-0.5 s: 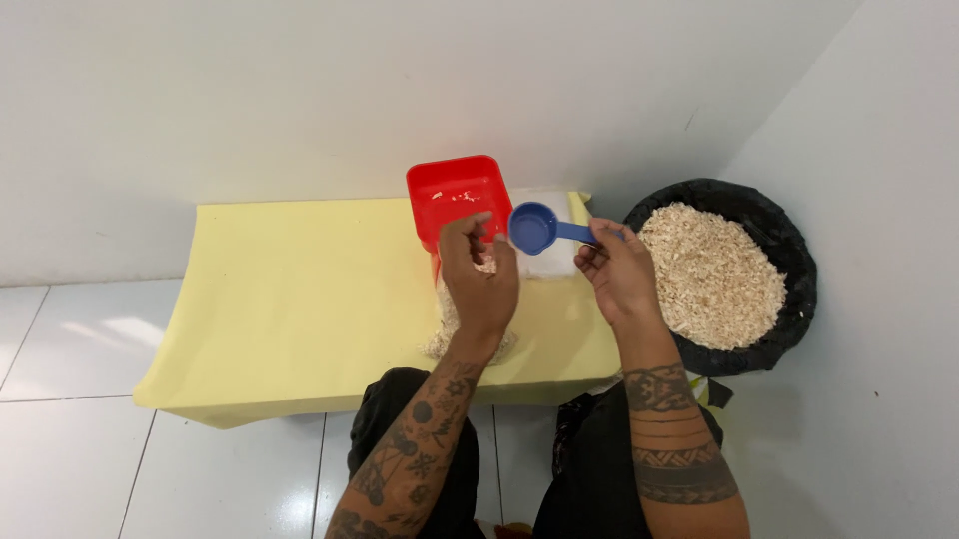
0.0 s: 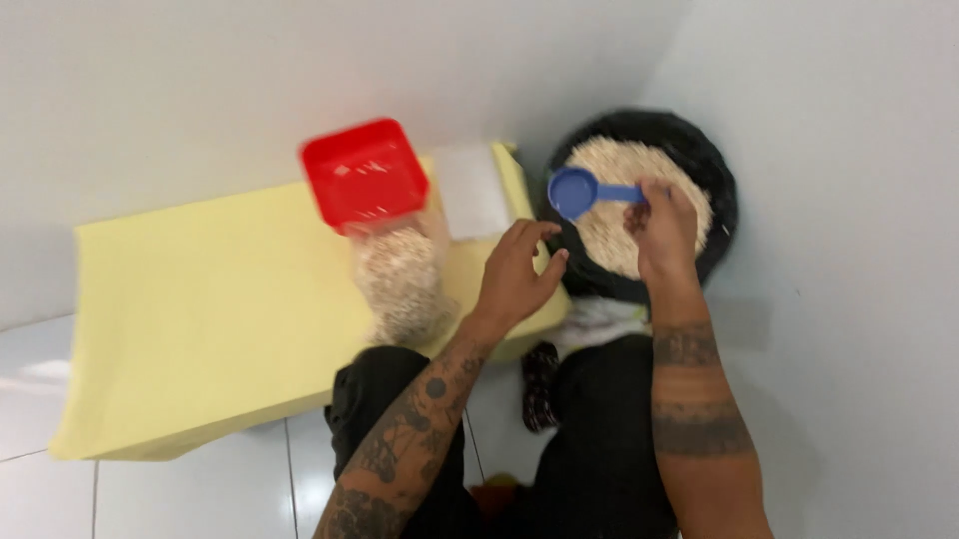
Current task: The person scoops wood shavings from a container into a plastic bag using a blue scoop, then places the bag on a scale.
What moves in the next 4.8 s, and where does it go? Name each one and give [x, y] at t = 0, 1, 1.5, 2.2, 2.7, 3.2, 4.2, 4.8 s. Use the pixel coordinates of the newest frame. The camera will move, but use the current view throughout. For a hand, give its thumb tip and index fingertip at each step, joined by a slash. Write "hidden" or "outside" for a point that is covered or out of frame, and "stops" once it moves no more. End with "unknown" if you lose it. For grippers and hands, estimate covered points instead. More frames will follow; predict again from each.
blue plastic scoop: [581, 192] [600, 246] [614, 239] stops
clear plastic bag of wood shavings: [402, 281] [402, 281] [402, 281] [406, 277] [400, 280] [345, 89] [358, 103] [370, 118]
left hand: [561, 250]/[557, 226] [563, 295]/[561, 255] [462, 289]/[435, 226] [390, 347]/[342, 284] [415, 354]/[385, 310] [298, 141]/[287, 101] [262, 104]/[277, 109] [220, 204]/[249, 208]
right hand: [648, 179]/[639, 181] [571, 253]/[597, 216] [486, 281]/[485, 246] [450, 322]/[451, 283] [448, 332]/[425, 272] [360, 162]/[370, 103] [384, 163]/[406, 126] [486, 123]/[484, 132]

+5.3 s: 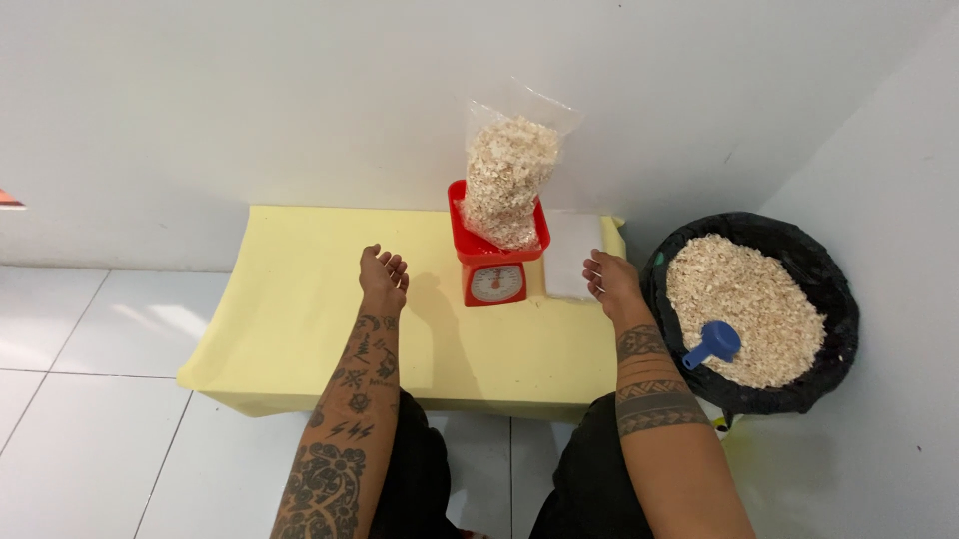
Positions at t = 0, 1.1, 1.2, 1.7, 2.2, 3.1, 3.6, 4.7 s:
clear plastic bag of wood shavings: [509, 175] [509, 175] [509, 175] [509, 175] [509, 175] [508, 165] [510, 156] [560, 236]
left hand: [374, 243]/[385, 252] [391, 248]/[399, 254] [392, 249]/[399, 254] [392, 264]/[397, 257] [396, 256]/[399, 254] [479, 167]/[472, 180] [460, 173]/[463, 172] [510, 318]/[500, 277]
right hand: [597, 250]/[597, 256] [583, 260]/[584, 265] [583, 260]/[585, 266] [582, 261]/[585, 267] [598, 251]/[587, 262] [510, 200]/[525, 180] [507, 212]/[527, 177] [591, 251]/[578, 228]

